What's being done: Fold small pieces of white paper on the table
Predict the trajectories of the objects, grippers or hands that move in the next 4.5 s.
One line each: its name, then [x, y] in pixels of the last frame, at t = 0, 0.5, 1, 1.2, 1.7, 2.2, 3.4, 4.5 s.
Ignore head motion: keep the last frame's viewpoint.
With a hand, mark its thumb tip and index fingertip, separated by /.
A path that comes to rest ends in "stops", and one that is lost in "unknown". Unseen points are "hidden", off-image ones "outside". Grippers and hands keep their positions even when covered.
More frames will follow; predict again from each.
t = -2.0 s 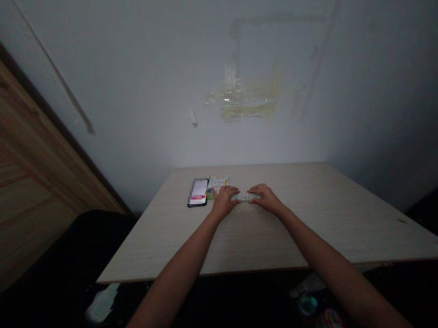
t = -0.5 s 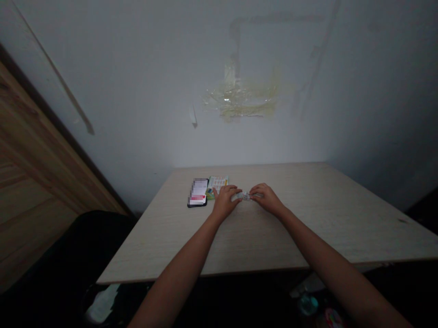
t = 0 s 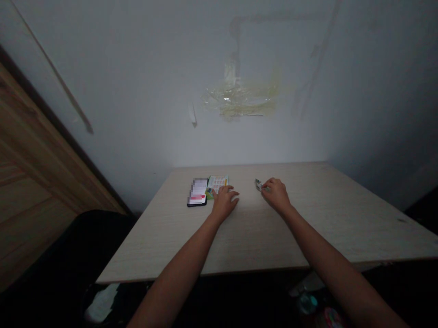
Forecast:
small folded white paper: [259, 185] [267, 182] [268, 182] [270, 181] stops
white printed paper sheet with green edge: [218, 185] [218, 185] [218, 185] [218, 185] [218, 185] [220, 185] [234, 190] [243, 193]
left hand: [237, 199]/[239, 195] [233, 197]/[233, 191] [232, 197]/[232, 190] [231, 196]/[231, 189] [231, 195]/[229, 189] [231, 195]/[229, 190] [244, 198]/[243, 198] [235, 195]/[234, 195]
right hand: [263, 189]/[262, 189] [271, 186]/[270, 185] [270, 186]/[269, 184] [271, 187]/[270, 184] [267, 188]/[263, 185] [251, 197]/[247, 193] [252, 197]/[244, 192] [251, 201]/[246, 196]

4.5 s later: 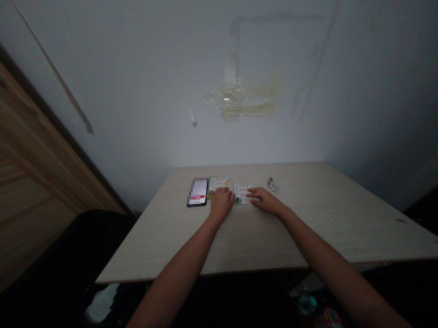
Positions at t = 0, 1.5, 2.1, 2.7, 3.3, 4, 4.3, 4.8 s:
left hand: [234, 195]/[233, 195] [243, 204]/[241, 200] [241, 196]/[240, 195] [240, 198]/[242, 198] [241, 198]/[243, 200] [244, 203]/[246, 203] [245, 202]/[246, 202] [238, 200]/[240, 200]

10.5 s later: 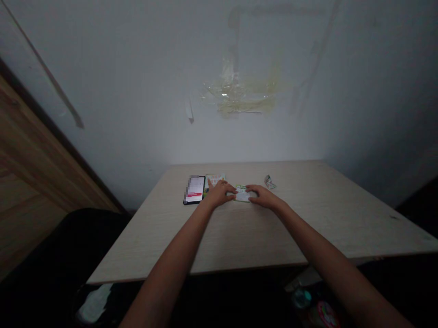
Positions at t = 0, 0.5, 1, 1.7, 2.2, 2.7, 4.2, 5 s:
left hand: [236, 197]/[238, 193] [239, 197]/[238, 193] [243, 200]/[238, 194] stops
right hand: [251, 199]/[245, 192] [251, 202]/[245, 192] [250, 197]/[248, 197] [250, 191]/[248, 191] [250, 188]/[247, 188] stops

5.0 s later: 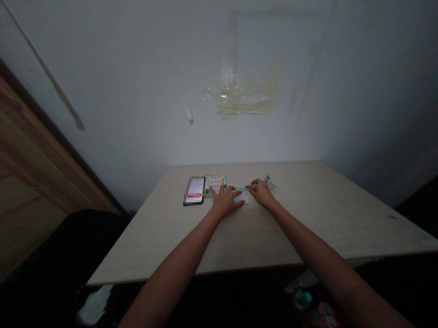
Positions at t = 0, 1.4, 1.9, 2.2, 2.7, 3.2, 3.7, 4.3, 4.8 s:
right hand: [248, 189]/[245, 187] [248, 197]/[246, 192] [249, 201]/[246, 192] [249, 203]/[246, 192] [249, 204]/[246, 192] [250, 198]/[249, 199] [249, 194]/[247, 194] [248, 189]/[245, 188] [248, 191]/[245, 187]

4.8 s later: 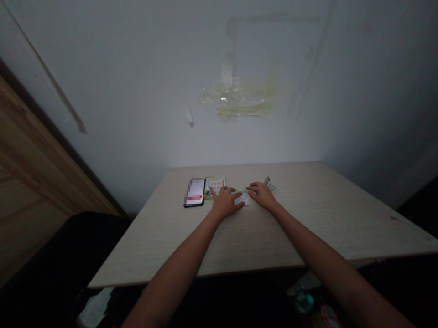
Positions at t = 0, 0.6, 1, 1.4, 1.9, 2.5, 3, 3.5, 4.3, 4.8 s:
right hand: [248, 192]/[246, 188] [248, 194]/[247, 192] [248, 197]/[247, 192] [248, 202]/[246, 192] [249, 207]/[246, 192] [250, 201]/[249, 201] [248, 193]/[247, 193] [248, 191]/[246, 189] [248, 196]/[247, 191] [249, 203]/[247, 193]

